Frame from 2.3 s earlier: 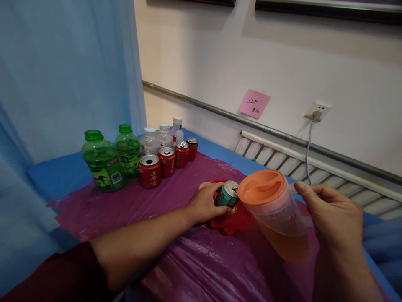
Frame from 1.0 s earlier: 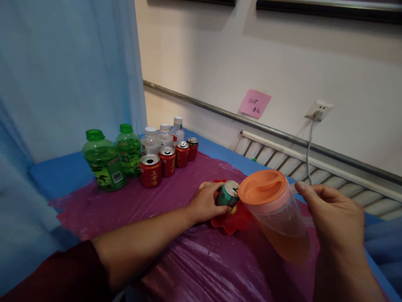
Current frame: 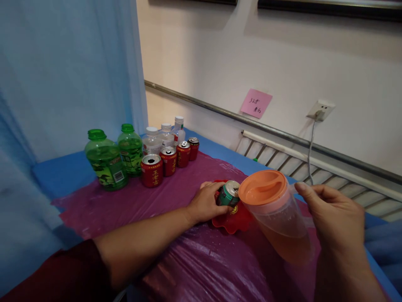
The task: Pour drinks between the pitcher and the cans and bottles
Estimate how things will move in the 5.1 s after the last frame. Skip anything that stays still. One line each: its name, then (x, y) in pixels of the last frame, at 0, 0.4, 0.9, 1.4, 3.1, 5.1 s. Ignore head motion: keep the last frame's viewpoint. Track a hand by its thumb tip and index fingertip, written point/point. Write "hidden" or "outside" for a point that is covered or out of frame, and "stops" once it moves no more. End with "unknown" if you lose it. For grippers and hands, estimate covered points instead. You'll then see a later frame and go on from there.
clear pitcher with orange lid: (275, 216) (275, 216) (274, 215) (272, 203) (290, 208) (290, 208)
green drink can: (229, 195) (229, 195) (228, 194) (229, 194) (229, 198) (341, 217)
left hand: (232, 212)/(230, 187) (232, 211)/(230, 187) (232, 211)/(230, 186) (231, 210)/(229, 184) (229, 211)/(230, 190) (228, 196)/(232, 185)
right hand: (294, 182)/(301, 196) (294, 183)/(300, 195) (294, 182)/(301, 196) (306, 178)/(311, 197) (363, 218)/(350, 212) (354, 213)/(363, 215)

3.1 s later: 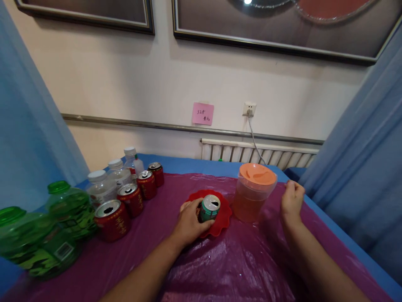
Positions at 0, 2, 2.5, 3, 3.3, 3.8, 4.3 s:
green drink can: (209, 209) (288, 181) (291, 187) stops
red can with yellow lettering: (115, 225) (115, 225) (115, 225) (109, 227) (111, 228) (214, 192) (206, 206)
left hand: (212, 221)/(207, 202) (207, 209)/(207, 197) (209, 219)/(212, 207) (203, 218)/(208, 207) (207, 219)/(210, 210) (206, 212)/(205, 204) (214, 215)/(210, 198)
right hand: (290, 180)/(286, 178) (292, 175)/(297, 174) (258, 235)/(259, 222) (82, 246)/(99, 211) (94, 244)/(103, 220) (211, 197)/(215, 176) (211, 211)/(210, 185)

